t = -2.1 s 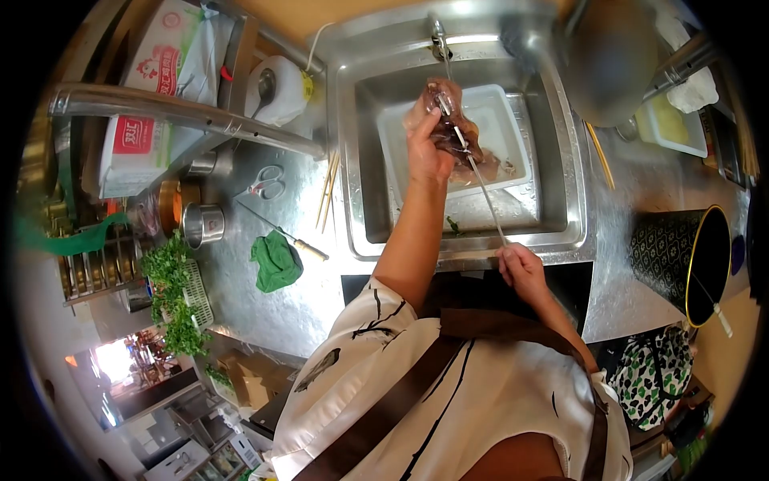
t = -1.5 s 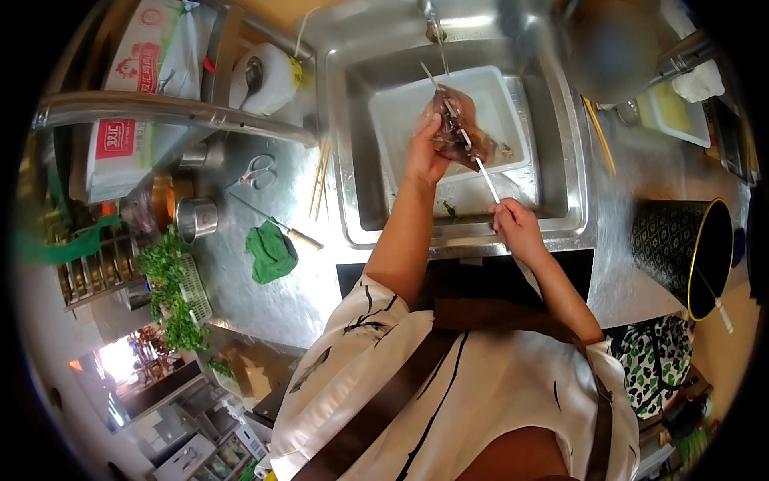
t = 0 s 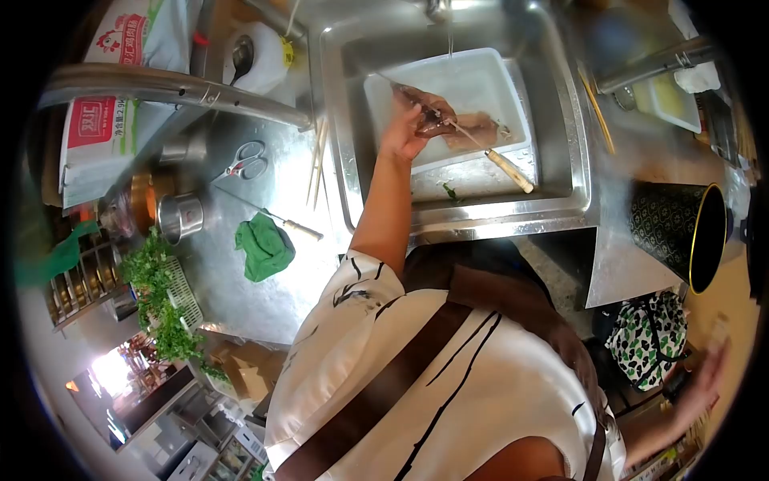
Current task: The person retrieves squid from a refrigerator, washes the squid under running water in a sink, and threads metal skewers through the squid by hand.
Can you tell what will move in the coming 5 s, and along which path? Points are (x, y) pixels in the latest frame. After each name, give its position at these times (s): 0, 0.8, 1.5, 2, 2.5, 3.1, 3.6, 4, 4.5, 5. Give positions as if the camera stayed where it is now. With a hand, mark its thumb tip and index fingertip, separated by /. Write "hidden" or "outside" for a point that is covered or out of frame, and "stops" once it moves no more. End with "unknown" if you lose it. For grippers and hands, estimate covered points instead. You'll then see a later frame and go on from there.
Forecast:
raw squid body: (428, 111) (414, 102) (431, 101) (435, 103) (438, 104) (434, 101) (438, 103) (445, 103) (451, 107) (452, 119)
metal skewer with wooden handle: (471, 139) (465, 134) (479, 140) (475, 138) (476, 138) (471, 136) (474, 136) (480, 137) (484, 140) (481, 152)
metal skewer with wooden handle: hidden (511, 181) (504, 171) (494, 165) (494, 161) (494, 159) (502, 166) (502, 163) (494, 158) (481, 160)
left hand: (419, 104)/(422, 96) (401, 97)/(403, 90) (418, 96)/(429, 88) (413, 87)/(430, 88) (415, 90)/(434, 90) (410, 89)/(429, 86) (416, 91)/(424, 81) (424, 92)/(430, 82) (434, 94)/(442, 92) (460, 121)/(443, 91)
right hand: (710, 346)/(721, 330) (566, 247)/(565, 241) (548, 237)/(549, 229) (537, 232)/(536, 222) (536, 228)/(536, 219) (537, 226)/(539, 218) (547, 237)/(553, 227) (541, 227)/(543, 218) (531, 222)/(539, 216) (504, 203)/(512, 184)

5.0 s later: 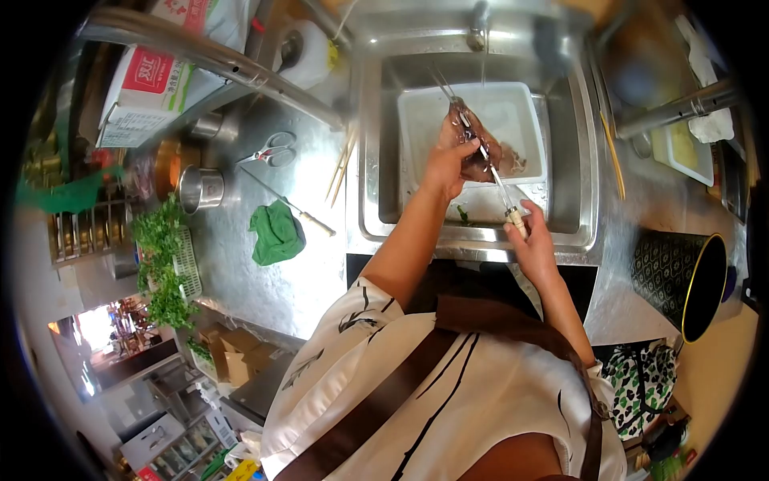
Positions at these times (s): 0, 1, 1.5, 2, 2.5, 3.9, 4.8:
raw squid body: (473, 142) (413, 170) (405, 180) (423, 180) (441, 181) (449, 169) (462, 177)
small squid tentacle piece: (520, 164) (520, 164) (506, 147) (475, 120) (450, 115) (407, 103) (391, 104)
metal skewer with wooden handle: (495, 176) (434, 199) (403, 202) (439, 175) (447, 193) (464, 187) (469, 184)
metal skewer with wooden handle: (494, 183) (431, 203) (398, 202) (436, 175) (440, 193) (468, 185) (475, 183)
left hand: (480, 144)/(469, 115) (377, 107)/(390, 111) (424, 122)/(432, 128) (463, 149)/(469, 163) (449, 118)/(453, 126) (418, 108)/(416, 102) (399, 114)/(400, 104)
right hand: (510, 227)/(520, 211) (490, 195)/(490, 189) (503, 157)/(502, 155) (484, 117)/(476, 116) (457, 115)/(454, 115) (475, 204)/(472, 208) (490, 207)/(483, 199)

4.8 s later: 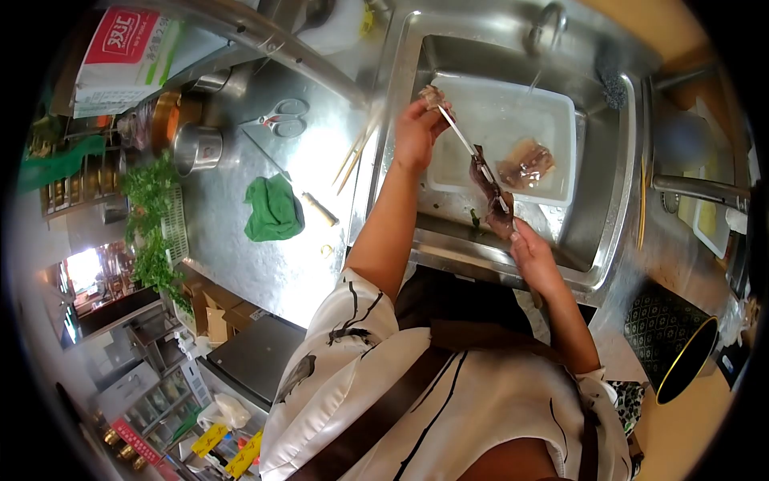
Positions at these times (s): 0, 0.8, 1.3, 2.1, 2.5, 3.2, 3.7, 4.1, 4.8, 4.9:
raw squid body: (491, 195) (492, 201) (488, 202) (492, 204) (492, 204) (492, 205) (490, 207) (484, 199) (478, 185) (483, 183)
small squid tentacle piece: (431, 96) (437, 99) (447, 105) (449, 119) (452, 124) (449, 122) (452, 128) (462, 132) stops
metal skewer with wooden handle: (497, 204) (497, 212) (497, 221) (499, 216) (499, 217) (500, 218) (499, 219) (496, 222) (488, 216) (489, 214)
metal skewer with wooden handle: (503, 204) (505, 213) (505, 221) (505, 216) (506, 216) (506, 217) (505, 218) (504, 221) (497, 217) (498, 215)
left hand: (438, 108)/(440, 96) (439, 109)/(444, 102) (441, 110)/(447, 106) (439, 108)/(441, 102) (442, 111)/(451, 113) (439, 110)/(444, 107) (443, 114)/(452, 118) (451, 119)/(458, 123) (446, 130)/(453, 133) (447, 141)/(452, 145)
right hand: (514, 236)/(507, 223) (512, 243)/(503, 233) (507, 245)/(495, 238) (513, 245)/(504, 240) (512, 244)/(503, 237) (514, 247)/(504, 237) (511, 247)/(501, 238) (506, 241)/(497, 236) (497, 232)/(491, 232) (498, 226)/(493, 229)

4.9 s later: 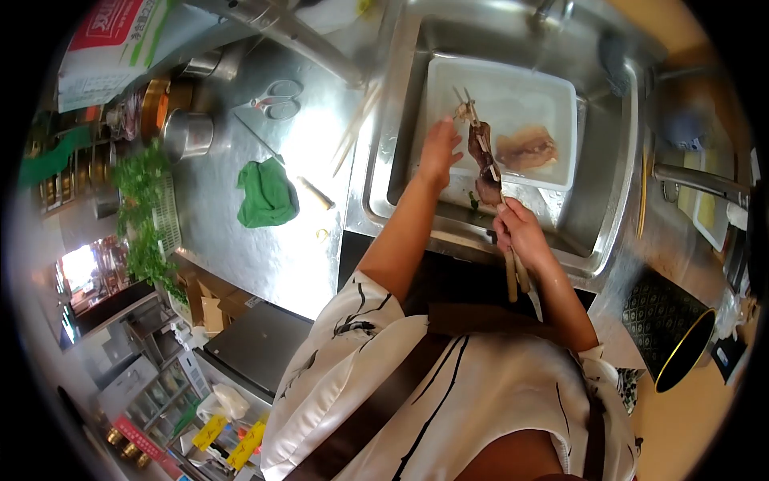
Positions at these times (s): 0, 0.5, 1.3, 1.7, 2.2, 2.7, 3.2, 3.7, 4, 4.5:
raw squid body: (485, 165) (508, 136) (503, 102) (471, 112) (428, 113) (341, 132) (266, 184) (224, 175) stops
raw squid body: (526, 148) (526, 148) (526, 148) (526, 148) (511, 149) (529, 153) (519, 141) (526, 141) (529, 137) (527, 135)
small squid tentacle piece: (464, 112) (516, 110) (523, 73) (490, 71) (421, 71) (310, 103) (228, 164) (206, 161) stops
metal skewer with wooden handle: (491, 197) (496, 167) (482, 143) (449, 159) (411, 169) (336, 196) (261, 234) (226, 210) stops
metal skewer with wooden handle: (501, 198) (491, 168) (479, 141) (445, 157) (405, 167) (328, 197) (256, 236) (221, 212) stops
left hand: (448, 121)/(452, 126) (500, 206)/(492, 185) (463, 201)/(459, 175) (431, 230)/(428, 202) (391, 246)/(387, 213) (334, 273)/(323, 244) (269, 304)/(260, 281) (238, 257)/(229, 245) (252, 243)/(234, 233) (312, 237)/(310, 236)
right hand: (500, 209)/(495, 212) (494, 157)/(491, 159) (550, 99)/(558, 95) (546, 29)/(556, 34) (513, 139)/(521, 125) (526, 119)/(528, 124) (519, 124)/(524, 128) (523, 125)/(533, 131) (538, 124)/(551, 130) (523, 138)/(530, 137)

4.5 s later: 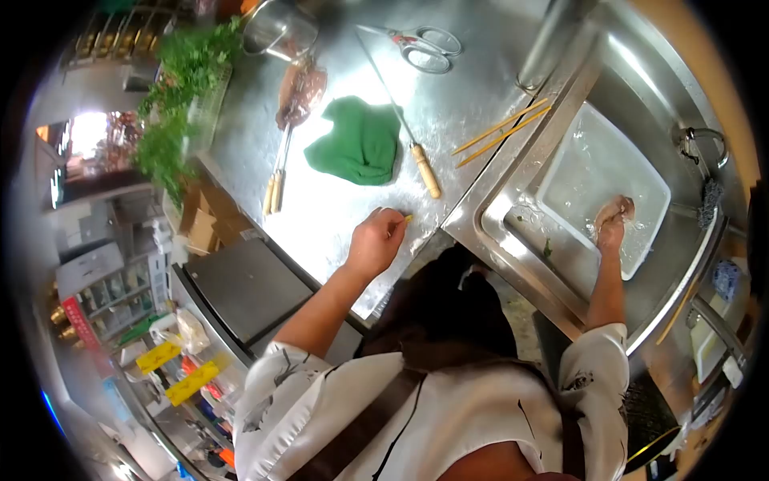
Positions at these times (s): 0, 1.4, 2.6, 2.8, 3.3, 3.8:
pair of bamboo sticks: (502, 131) (519, 119) (688, 297) (674, 320) (586, 429) (466, 447)
pair of bamboo sticks: (679, 310) (679, 310) (685, 301) (672, 323) (586, 431) (466, 445)
left hand: (403, 222)/(401, 219) (489, 148)/(481, 141) (477, 240)/(494, 224) (483, 247)/(496, 233) (475, 248)/(487, 229) (471, 210)/(484, 196)
right hand: (610, 214)/(613, 215) (607, 217)/(618, 214) (674, 323)/(676, 320) (668, 337)/(668, 333) (587, 438)/(600, 424) (463, 448)/(471, 444)

